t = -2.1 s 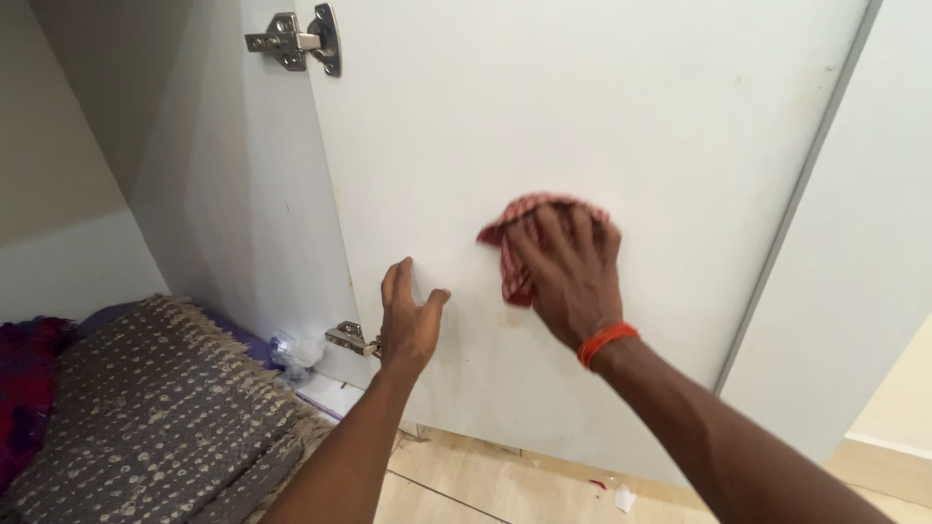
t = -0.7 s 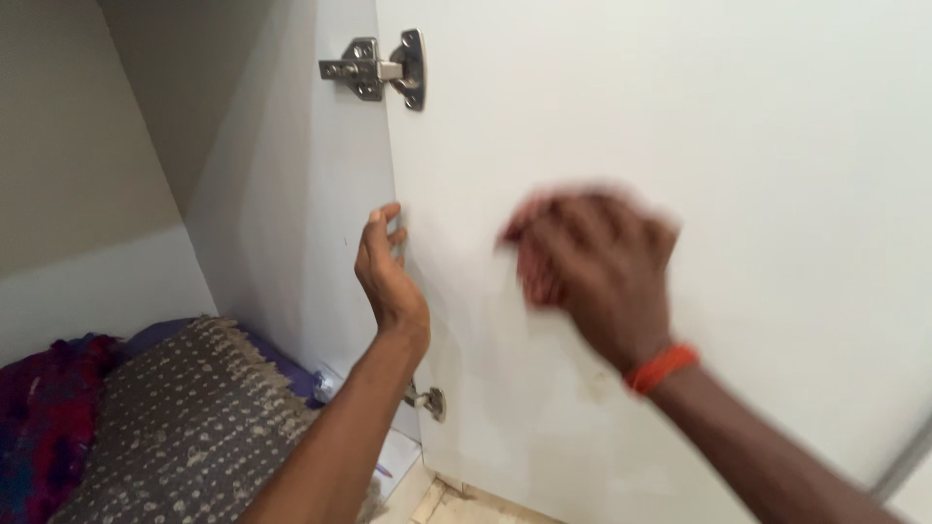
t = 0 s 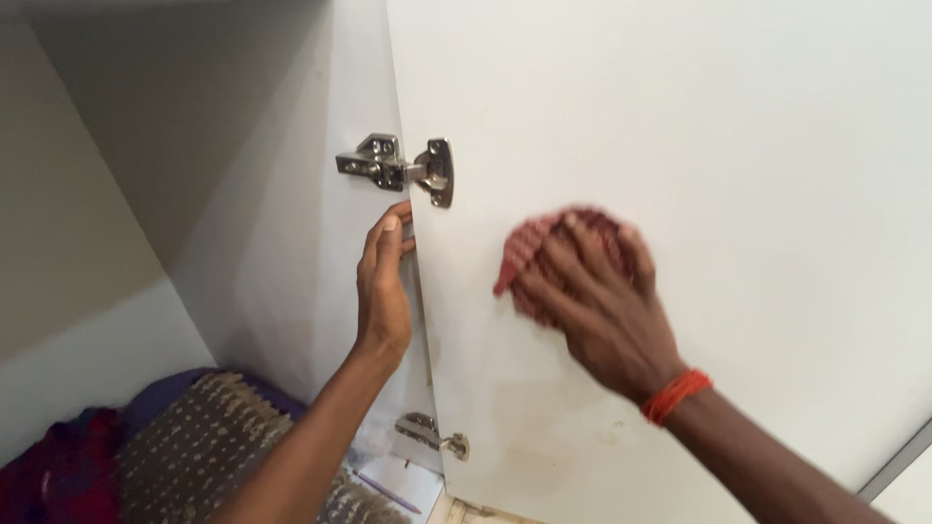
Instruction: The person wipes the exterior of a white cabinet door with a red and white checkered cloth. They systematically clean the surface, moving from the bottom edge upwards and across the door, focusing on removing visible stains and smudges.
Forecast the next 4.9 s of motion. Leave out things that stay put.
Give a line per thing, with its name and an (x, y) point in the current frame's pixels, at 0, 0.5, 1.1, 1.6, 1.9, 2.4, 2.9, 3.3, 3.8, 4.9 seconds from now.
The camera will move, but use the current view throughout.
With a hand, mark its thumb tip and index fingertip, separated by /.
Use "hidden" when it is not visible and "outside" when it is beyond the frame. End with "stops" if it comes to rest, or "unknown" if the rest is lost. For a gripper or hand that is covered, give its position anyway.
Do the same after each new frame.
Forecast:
red and white checkered cloth: (565, 259) (525, 258) (470, 231) (496, 316) (567, 198) (638, 227) (731, 139) (724, 218) outside (930, 226)
left hand: (388, 220)/(414, 204) (372, 236)/(417, 233) (381, 249)/(410, 251) (419, 271)/(415, 266) (526, 259)/(503, 194) (583, 250)/(591, 190) (672, 180)/(669, 114) (657, 238)/(669, 204) (882, 31)/(903, 5) (743, 295)/(845, 120)
right hand: (541, 298)/(513, 270) (493, 322)/(485, 272) (473, 278)/(432, 237) (512, 355)/(465, 330) (577, 252)/(533, 207) (613, 268)/(605, 209) (674, 212)/(687, 130) (671, 269)/(674, 217) (793, 128)/outside (812, 262)/(908, 196)

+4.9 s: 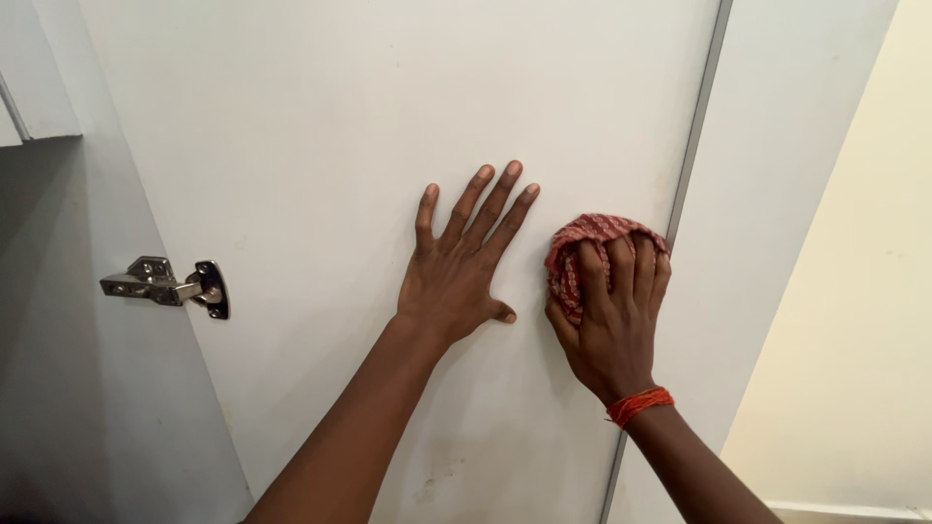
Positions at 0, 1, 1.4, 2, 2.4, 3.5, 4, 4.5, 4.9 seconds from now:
red and white checkered cloth: (600, 259) (603, 243) (592, 312) (585, 372) (597, 242) (549, 270) (487, 349) (487, 195) (442, 293)
left hand: (513, 329)/(531, 194) (523, 319)/(528, 224) (523, 361)/(522, 243) (523, 375)/(526, 247) (521, 368)/(526, 247) (428, 331)/(390, 218) (424, 338)/(389, 224) (406, 321)/(384, 220) (328, 276)/(243, 159)
right hand: (548, 295)/(580, 241) (547, 273)/(587, 229) (539, 344)/(576, 309) (551, 403)/(577, 366) (528, 274)/(584, 222) (488, 313)/(529, 252) (488, 386)/(455, 347) (436, 249)/(453, 180) (439, 338)/(400, 304)

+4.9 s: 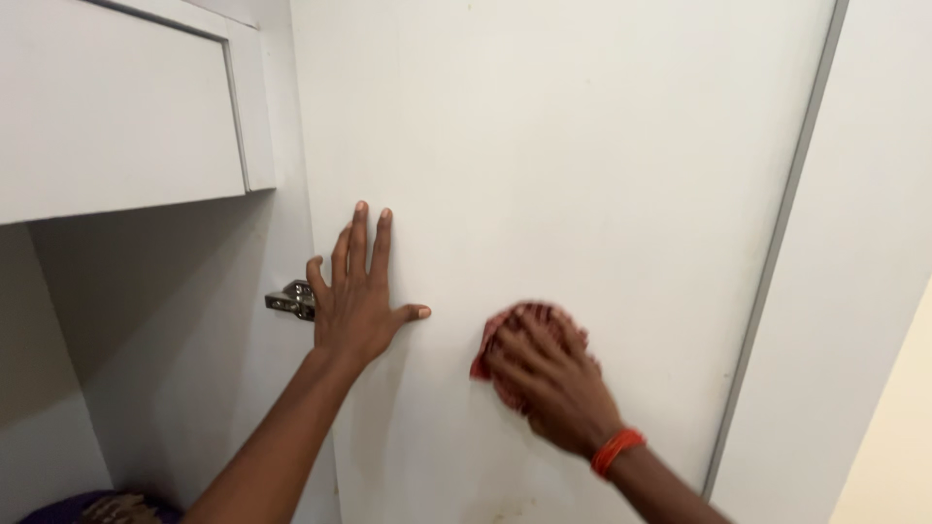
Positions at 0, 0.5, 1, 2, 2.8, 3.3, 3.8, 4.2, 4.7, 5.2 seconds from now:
red and white checkered cloth: (529, 349) (526, 221) (486, 321) (424, 288) (385, 222) (361, 157) (374, 285) (419, 266) (553, 249) (669, 268)
left hand: (431, 315)/(385, 209) (424, 316)/(380, 217) (400, 309)/(387, 217) (328, 299)/(322, 237) (341, 302)/(332, 297) (338, 306)/(332, 301) (325, 315)/(330, 294) (321, 319)/(316, 302) (343, 319)/(304, 257) (581, 221)/(558, 122)
right hand: (519, 391)/(489, 352) (467, 275)/(489, 213) (473, 362)/(449, 326) (411, 327)/(384, 279) (371, 268)/(351, 219) (344, 207)/(323, 153) (364, 321)/(335, 281) (419, 293)/(385, 263) (525, 284)/(518, 234) (637, 298)/(645, 245)

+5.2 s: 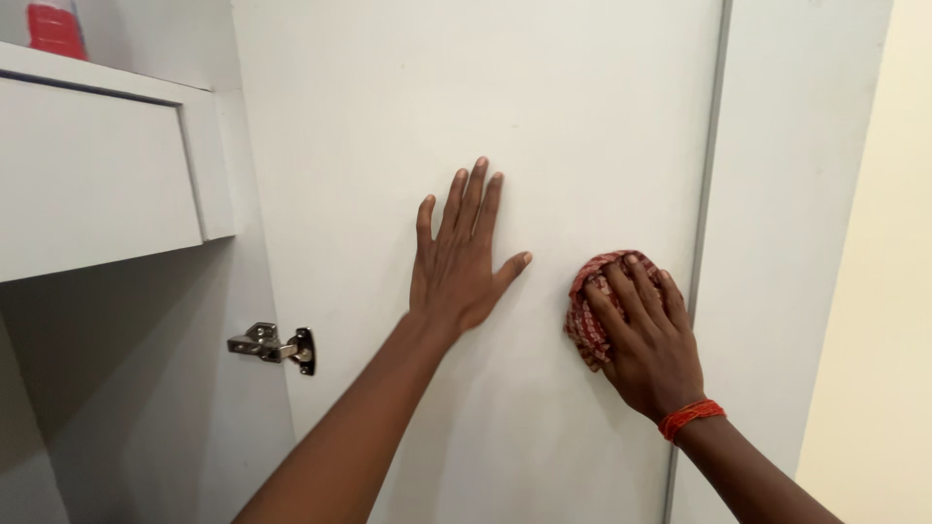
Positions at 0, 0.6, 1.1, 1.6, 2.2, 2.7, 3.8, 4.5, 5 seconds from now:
red and white checkered cloth: (615, 303) (640, 186) (634, 242) (639, 183) (680, 106) (698, 46) (839, 114) (758, 80) outside
left hand: (526, 263)/(494, 175) (537, 275)/(500, 168) (528, 241)/(507, 181) (553, 200)/(540, 158) (583, 145)/(598, 89) (568, 108)/outside (594, 72)/outside (569, 102)/outside outside
right hand: (589, 333)/(590, 282) (614, 215)/(630, 150) (606, 267)/(624, 207) (599, 208)/(637, 144) (625, 152)/(688, 65) (645, 90)/(723, 5) (832, 121)/(885, 69) (670, 110)/(783, 62) (487, 10)/outside

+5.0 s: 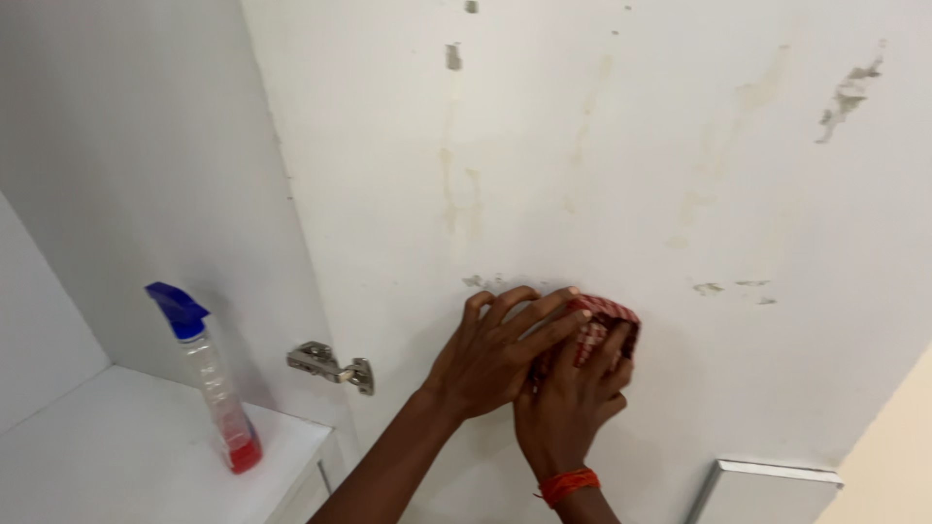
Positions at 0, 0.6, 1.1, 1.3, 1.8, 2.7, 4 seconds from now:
red and white checkered cloth: (588, 335) (417, 311) (413, 383) (416, 388) (372, 375) (460, 389) (485, 253)
left hand: (546, 352)/(578, 312) (382, 340)/(387, 293) (379, 414)/(378, 374) (386, 424)/(375, 378) (366, 422)/(348, 387) (473, 431)/(438, 394) (476, 290)/(453, 248)
right hand: (534, 367)/(582, 318) (406, 354)/(391, 307) (416, 416)/(394, 378) (424, 421)/(394, 385) (364, 418)/(355, 402) (471, 424)/(437, 409) (512, 285)/(461, 264)

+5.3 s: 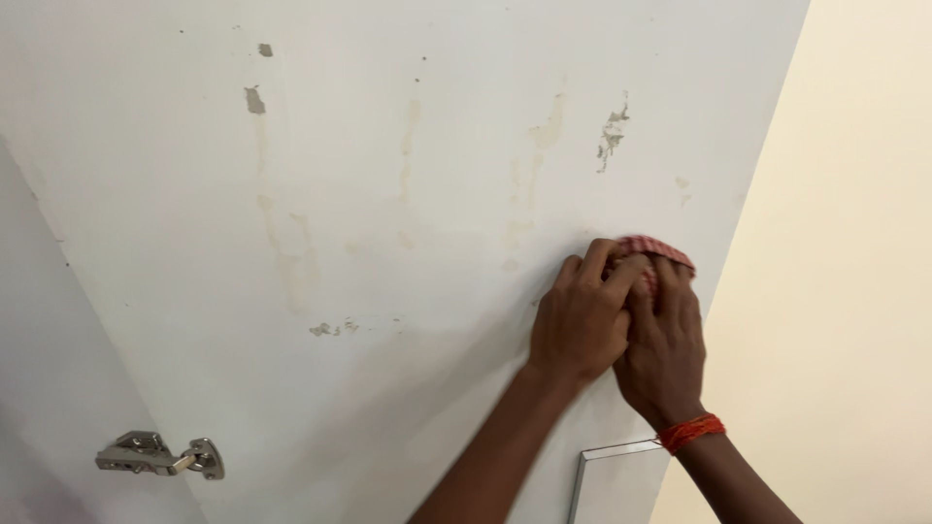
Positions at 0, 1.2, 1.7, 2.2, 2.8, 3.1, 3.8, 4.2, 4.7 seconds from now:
red and white checkered cloth: (647, 271) (702, 249) (677, 293) (687, 201) (695, 143) (676, 199) (656, 291) (653, 324) (641, 405)
left hand: (623, 295)/(639, 257) (610, 261)/(639, 223) (607, 238)/(632, 207) (598, 239)/(625, 196) (624, 244)/(621, 200) (640, 255)/(632, 205) (625, 327)/(627, 283) (624, 363)/(623, 320) (606, 422)/(614, 385)
right hand: (617, 315)/(634, 260) (634, 282)/(679, 226) (627, 321)/(645, 277) (614, 238)/(654, 186) (623, 185)/(671, 129) (616, 230)/(645, 178) (602, 330)/(618, 288) (596, 372)/(614, 323) (645, 433)/(622, 390)

